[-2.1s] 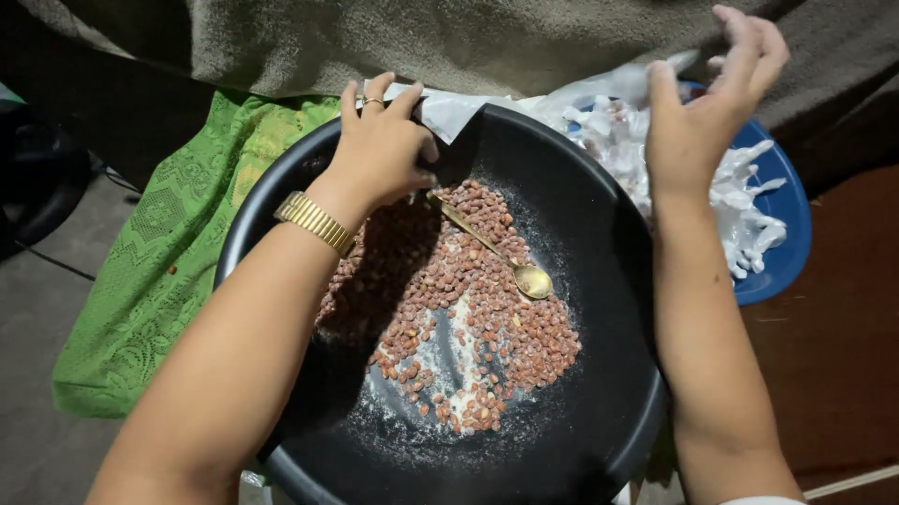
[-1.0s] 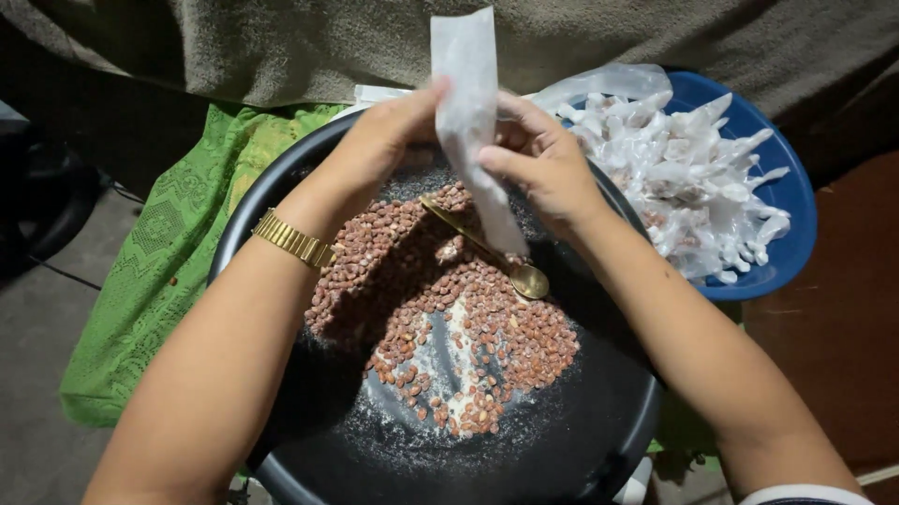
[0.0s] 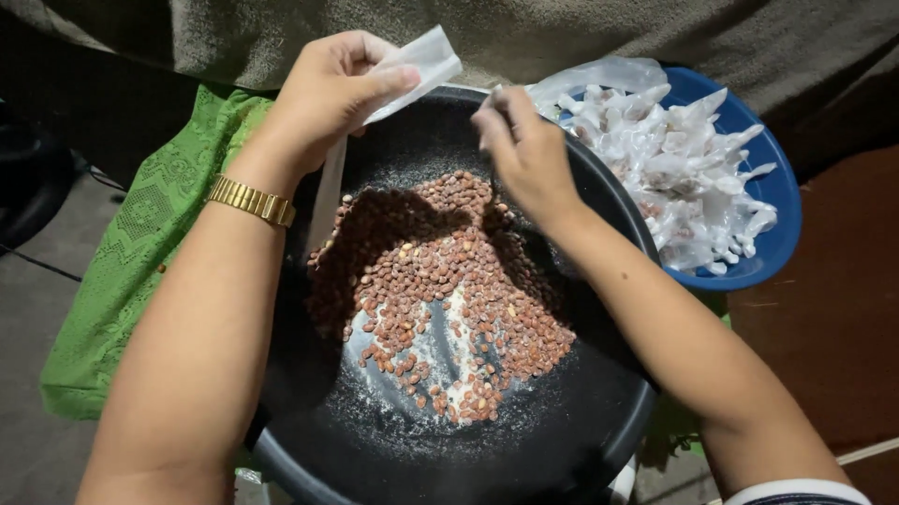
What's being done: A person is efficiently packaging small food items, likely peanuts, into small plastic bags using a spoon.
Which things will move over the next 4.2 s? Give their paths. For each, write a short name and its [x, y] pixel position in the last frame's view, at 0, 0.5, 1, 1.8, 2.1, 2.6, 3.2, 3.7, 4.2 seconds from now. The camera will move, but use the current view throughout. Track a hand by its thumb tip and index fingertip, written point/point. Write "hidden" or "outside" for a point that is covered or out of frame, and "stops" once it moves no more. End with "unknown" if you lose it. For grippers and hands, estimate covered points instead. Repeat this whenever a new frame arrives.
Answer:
gold spoon: [489, 115] [462, 174] [523, 127] [574, 92] [574, 98] [607, 61] [487, 253] stops
small narrow plastic bag: [351, 119] [361, 117] [350, 121] [364, 155] [371, 160] [389, 170] [402, 156] [501, 119] [494, 124]
left hand: [419, 78]/[399, 76] [420, 74]/[405, 98] [409, 49]/[383, 105] [439, 107]/[411, 147] [452, 120]/[421, 161] [455, 126]/[461, 140] [452, 89]/[441, 113] [515, 177]/[503, 170] [488, 137]/[461, 161]
right hand: [482, 118]/[479, 125] [492, 145]/[487, 144] [576, 83]/[577, 87] [661, 56]/[653, 63] [644, 52]/[640, 63] [722, 41]/[711, 41] [467, 168]/[473, 117] [505, 107]/[494, 108] [543, 131]/[575, 10]

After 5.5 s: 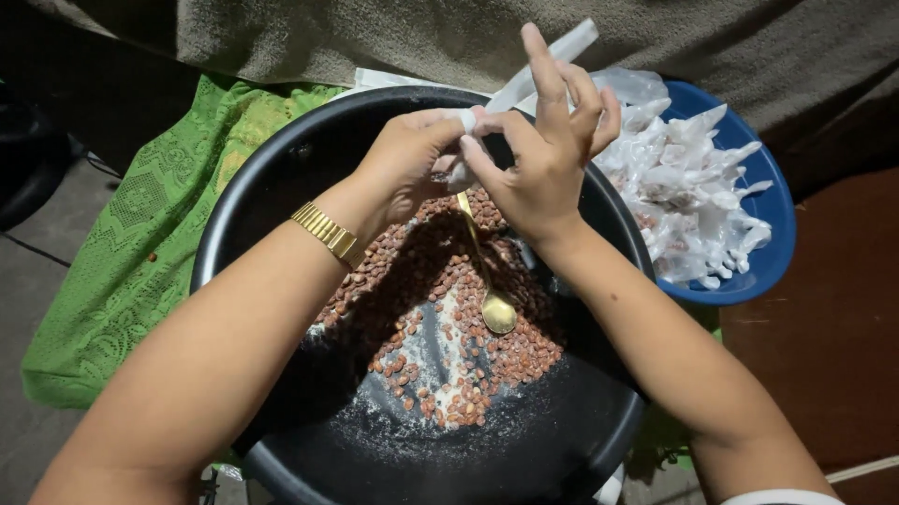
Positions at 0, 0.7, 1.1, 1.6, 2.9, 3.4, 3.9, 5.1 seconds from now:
gold spoon: [482, 262] [482, 262] [482, 262] [482, 262] [482, 262] [482, 262] [482, 262] [463, 240]
small narrow plastic bag: [492, 109] [472, 111] [473, 119] [512, 119] hidden hidden hidden hidden
small narrow plastic bag: hidden hidden hidden hidden [422, 96] [516, 26] [446, 119] [355, 109]
left hand: [482, 115]/[476, 132] [481, 110]/[479, 136] [479, 133]/[478, 143] [498, 158]/[489, 153] [386, 181]/[376, 85] [411, 183]/[380, 77] [386, 144]/[384, 111] [412, 56]/[396, 70]
right hand: [465, 123]/[483, 133] [519, 120]/[507, 114] [494, 129]/[493, 132] [551, 82]/[551, 84] [466, 114]/[468, 110] [526, 28]/[524, 26] [469, 123]/[455, 116] [441, 177]/[452, 183]

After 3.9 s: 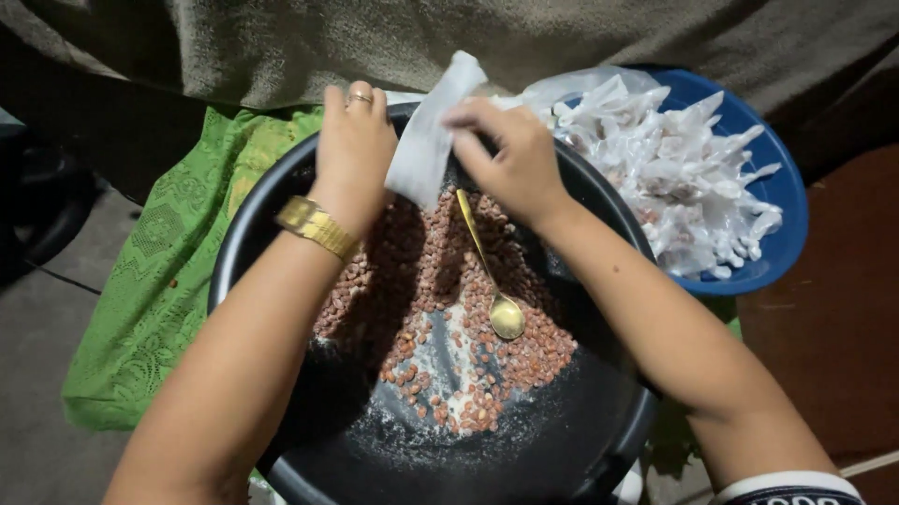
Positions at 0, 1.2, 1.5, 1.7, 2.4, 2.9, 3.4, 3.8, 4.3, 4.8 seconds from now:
gold spoon: [486, 267] [460, 245] [457, 165] [440, 169] [524, 92] [545, 79] [519, 59] [545, 61] [437, 193] [524, 89]
small narrow plastic bag: [433, 129] [345, 128] [353, 138] [343, 129] [345, 139] [359, 169] [371, 174] [372, 168] [368, 177] [350, 176]
left hand: [382, 157]/[378, 124] [395, 72]/[381, 87] [384, 95]/[385, 77] [387, 63]/[370, 90] [385, 62]/[372, 125] [422, 112]/[404, 160] [428, 102]/[429, 142] [425, 102]/[434, 116] [418, 118]/[410, 135] [408, 85]/[429, 142]
right hand: [456, 132]/[441, 126] [436, 184]/[447, 190] [497, 86]/[485, 104] [479, 112]/[467, 128] [624, 34]/[592, 50] [670, 18]/[629, 38] [678, 13]/[630, 14] outside [470, 130]/[467, 135] [605, 33]/[601, 39]

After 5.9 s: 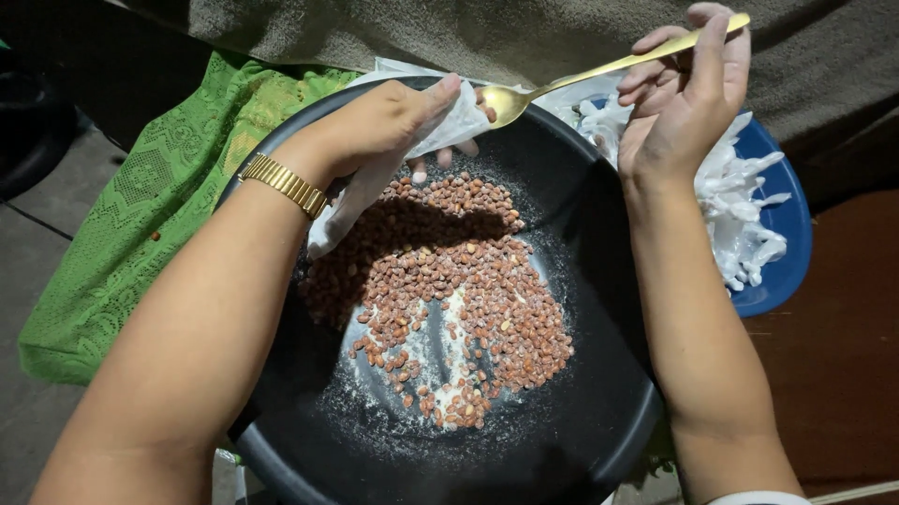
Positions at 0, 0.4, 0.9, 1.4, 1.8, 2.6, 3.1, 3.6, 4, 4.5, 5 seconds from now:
gold spoon: [601, 70] [649, 46] [482, 246] stops
small narrow plastic bag: [382, 163] [386, 159] [415, 118] [514, 97] [515, 74] [466, 123] [486, 127] [470, 104] [471, 107] [486, 75] [479, 75]
left hand: [462, 82]/[471, 150] [459, 84]/[447, 138] [449, 18]/[487, 58] [496, 89]/[510, 48] [503, 121]/[502, 153] [482, 67]/[488, 63] [486, 146]/[485, 154] [483, 83]/[487, 97] [489, 87]/[486, 103] [504, 96]/[488, 118] [479, 87]/[476, 92]
right hand: [724, 19]/[692, 21] [809, 34]/[794, 9] [468, 180]/[465, 144] [534, 80]/[531, 106] [567, 56]/[565, 45] [451, 150]/[438, 174] [519, 112]/[514, 93] [527, 106]/[505, 111] [465, 103]/[495, 106] [505, 90]/[513, 92] [499, 94]/[499, 92]

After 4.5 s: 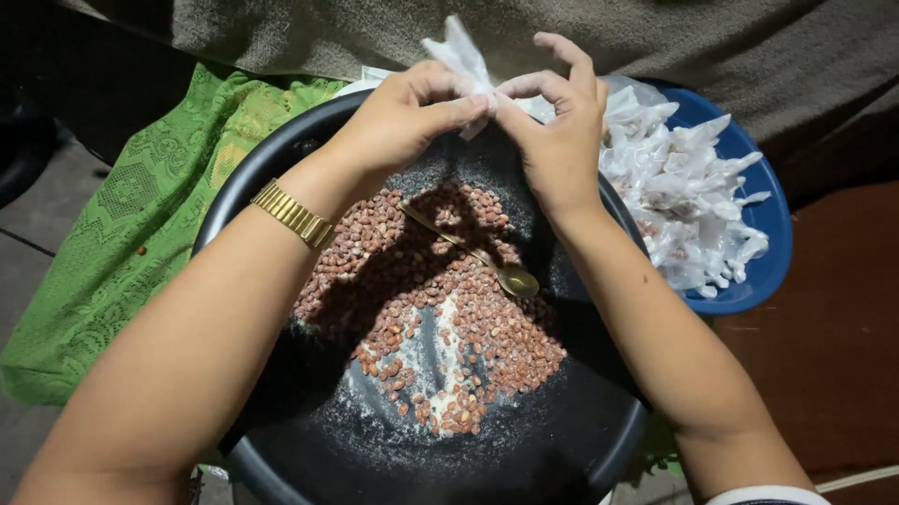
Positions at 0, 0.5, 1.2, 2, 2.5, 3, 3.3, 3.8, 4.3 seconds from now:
small narrow plastic bag: [472, 84] [464, 84] [679, 36] [739, 161] stops
wide crumpled clear plastic bag: [621, 87] [621, 87] [621, 87] [621, 87] [603, 91] [596, 71] [483, 62] [447, 61] [492, 73]
left hand: [490, 104]/[475, 126] [465, 96]/[462, 101] [494, 122]/[452, 40] [408, 125]/[382, 65] [418, 156]/[400, 77] [460, 118]/[426, 79] [386, 5]/[439, 84] [421, 63]/[421, 28] [464, 100]/[462, 61]
right hand: [491, 98]/[498, 100] [484, 102]/[485, 101] [727, 16]/[732, 27] [441, 205]/[456, 195] [517, 89]/[527, 87] [541, 72]/[549, 48] [428, 175]/[419, 132] [600, 47]/[607, 16] [539, 111]/[521, 87]

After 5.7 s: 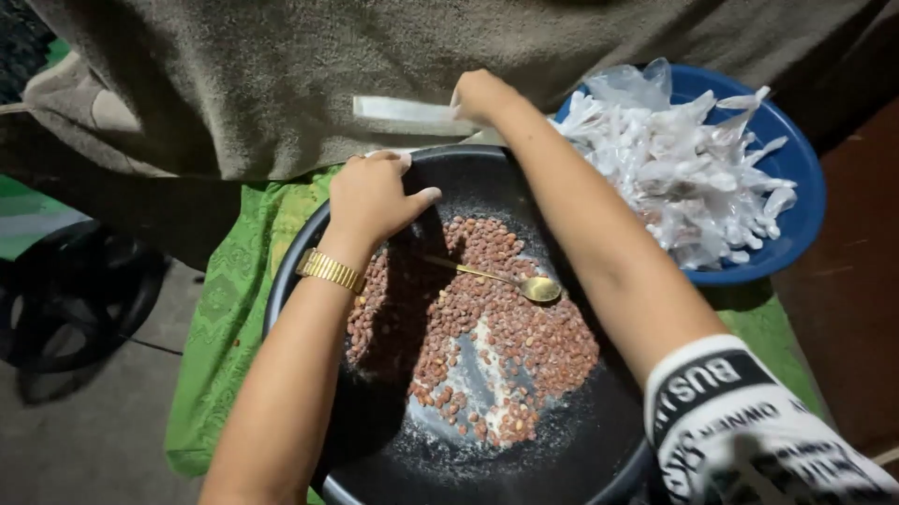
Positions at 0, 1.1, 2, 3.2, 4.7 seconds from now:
gold spoon: [492, 275] [492, 275] [460, 261] [456, 213] [448, 225]
small narrow plastic bag: [407, 112] [449, 135] [416, 163] [389, 192] [399, 196]
left hand: [441, 193]/[407, 170] [430, 177]/[408, 171] [430, 136]/[403, 143] [403, 128]/[392, 191] [404, 130]/[379, 177]
right hand: [457, 117]/[452, 112] [461, 141]/[459, 135] [461, 259]/[472, 266] [479, 153]/[479, 158] [449, 178]/[450, 179]

